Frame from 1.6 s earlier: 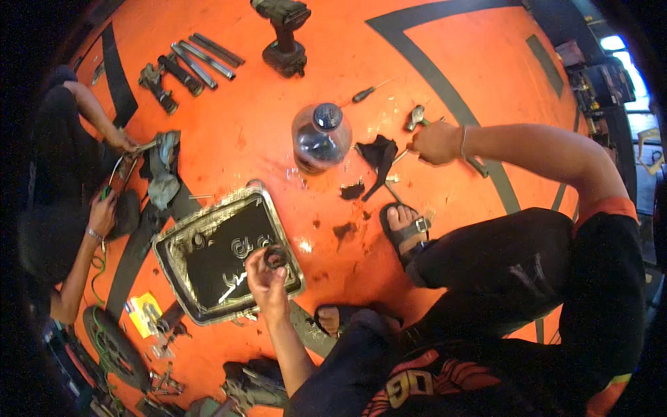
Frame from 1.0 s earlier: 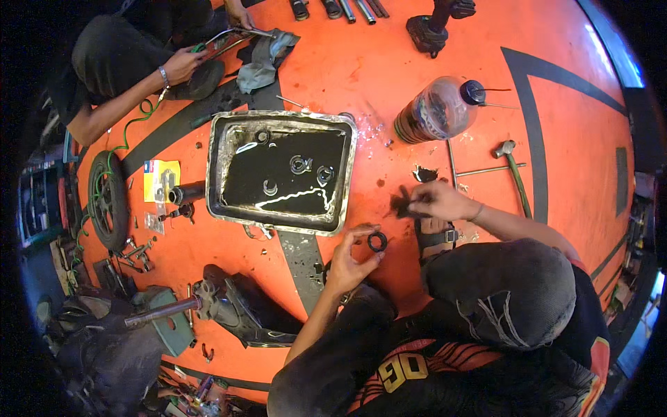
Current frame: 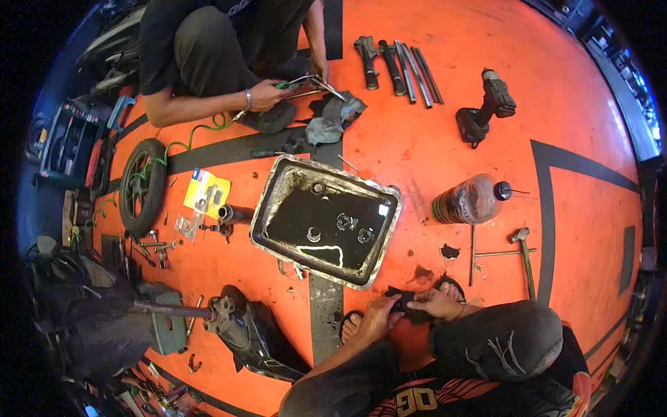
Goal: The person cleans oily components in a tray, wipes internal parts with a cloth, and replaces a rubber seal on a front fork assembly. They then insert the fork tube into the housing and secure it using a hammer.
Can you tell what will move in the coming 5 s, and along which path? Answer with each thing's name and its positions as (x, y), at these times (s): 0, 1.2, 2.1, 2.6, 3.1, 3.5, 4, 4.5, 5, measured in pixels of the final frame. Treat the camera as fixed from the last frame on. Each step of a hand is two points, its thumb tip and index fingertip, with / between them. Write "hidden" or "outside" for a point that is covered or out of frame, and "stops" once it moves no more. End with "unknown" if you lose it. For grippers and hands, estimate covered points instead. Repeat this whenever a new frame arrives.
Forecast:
black rubber seal ring: (397, 304) hidden hidden (395, 311) (398, 302) (392, 292) (388, 289) hidden hidden
black cloth rag: (410, 305) (405, 307) (396, 304) (401, 295) (399, 287) (401, 282) (400, 290) (381, 300) (382, 306)
left hand: (402, 313)/(399, 294) (401, 319)/(396, 308) (384, 317)/(392, 318) (384, 309)/(392, 319) (388, 302)/(395, 308) (388, 296)/(396, 302) (382, 293)/(388, 293) (395, 289)/(399, 288) (387, 289)/(391, 286)
right hand: (408, 305)/(411, 304) (401, 312)/(405, 309) (407, 325)/(403, 317) (406, 306)/(404, 295) (406, 312)/(402, 292) (404, 300)/(408, 292) (405, 302)/(404, 294) (391, 308)/(390, 301) (393, 305)/(391, 299)

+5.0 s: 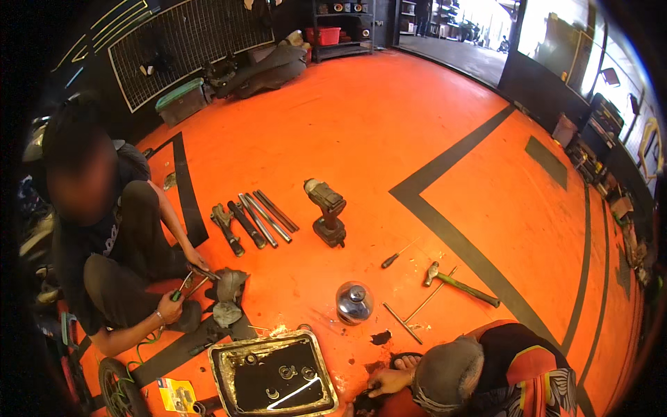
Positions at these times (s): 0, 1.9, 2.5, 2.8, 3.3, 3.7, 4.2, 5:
black rubber seal ring: hidden hidden (360, 389) (363, 392) (374, 389) (376, 385) (375, 388) hidden
black cloth rag: (365, 401) hidden (373, 389) (369, 392) (371, 396) (375, 390) (378, 386) (384, 385)
left hand: (354, 390)/(357, 385) (363, 402)/(355, 399) (358, 393)/(353, 393) (366, 395)/(362, 394) (377, 390)/(372, 385) (379, 387)/(374, 387) (380, 389)/(373, 390) (387, 391)/(378, 391)

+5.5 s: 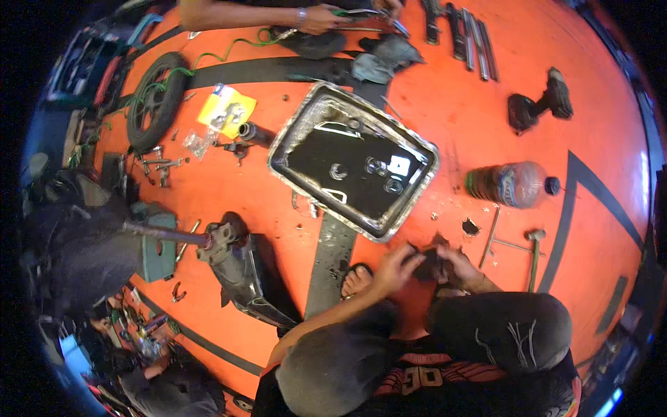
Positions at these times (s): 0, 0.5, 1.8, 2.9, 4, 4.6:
black rubber seal ring: hidden (446, 242) (410, 246) (405, 256) (420, 251) hidden
black cloth rag: (429, 265) (417, 281) (422, 252) (410, 250) (428, 258) (418, 242)
left hand: (416, 259)/(410, 257) (413, 271)/(408, 255) (403, 255)/(405, 252) (399, 255)/(401, 259) (416, 260)/(419, 255) (405, 255)/(408, 257)
right hand: (438, 249)/(430, 258) (440, 264)/(443, 234) (428, 255)/(429, 250) (418, 283)/(416, 274) (427, 251)/(426, 251) (422, 272)/(422, 259)

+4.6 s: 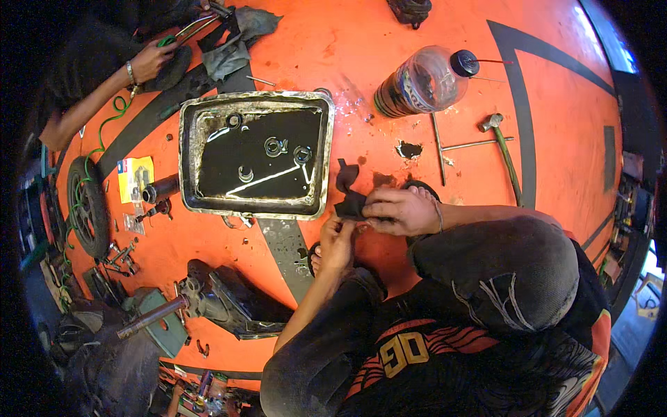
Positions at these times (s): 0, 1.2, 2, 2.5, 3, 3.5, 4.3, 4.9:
black rubber seal ring: hidden (366, 210) (374, 216) (377, 230) hidden hidden (368, 220) (199, 236)
black cloth rag: (352, 199) (384, 203) (374, 204) (366, 207) (380, 228) (376, 232) (373, 221) (395, 192)
left hand: (351, 215)/(356, 214) (358, 218)/(360, 215) (370, 228)/(369, 222) (375, 223)/(375, 215) (372, 226)/(381, 220) (377, 228)/(383, 228) (380, 223)/(376, 223) (204, 237)/(210, 232)
right hand: (373, 227)/(365, 214) (379, 209)/(376, 207) (383, 217)/(377, 207) (390, 234)/(386, 219) (390, 218)/(388, 206) (386, 231)/(374, 217) (382, 228)/(373, 204) (425, 170)/(423, 164)

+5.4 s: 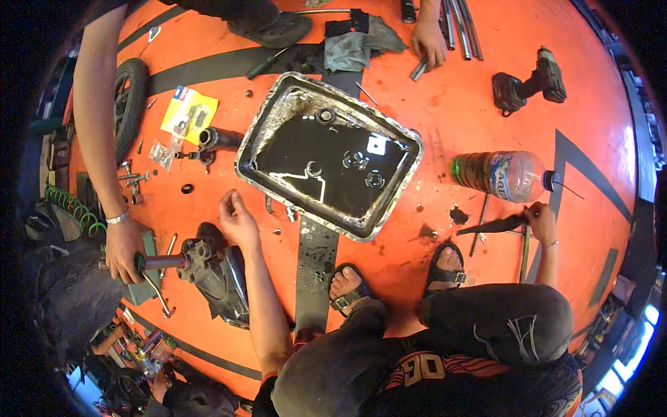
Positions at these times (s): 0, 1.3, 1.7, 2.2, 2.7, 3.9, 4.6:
left hand: (236, 193)/(236, 191) (336, 179)/(337, 166) (342, 174)/(350, 170) (346, 187)/(343, 171) (312, 166)/(294, 161) (299, 157)/(290, 158) (332, 51)/(315, 51)
right hand: (524, 212)/(529, 213) (457, 241)/(458, 228) (454, 244)/(457, 232) (403, 216)/(402, 211) (393, 203)/(397, 206) (418, 223)/(421, 224) (436, 231)/(438, 232)

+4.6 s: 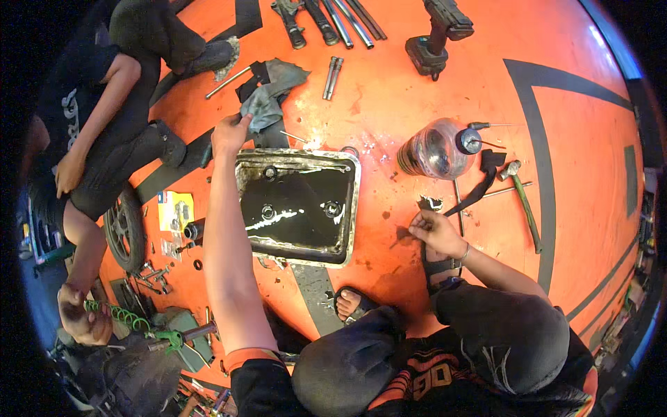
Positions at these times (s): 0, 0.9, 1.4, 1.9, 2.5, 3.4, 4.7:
thin wire retaining clip: hidden hidden hidden hidden (309, 188) (307, 138) (295, 128)
left hand: (247, 117)/(238, 121) (305, 203)/(303, 196) (305, 205)/(291, 197) (307, 196)/(305, 192) (304, 189)/(301, 191) (305, 133)/(296, 135) (328, 220)/(334, 204)

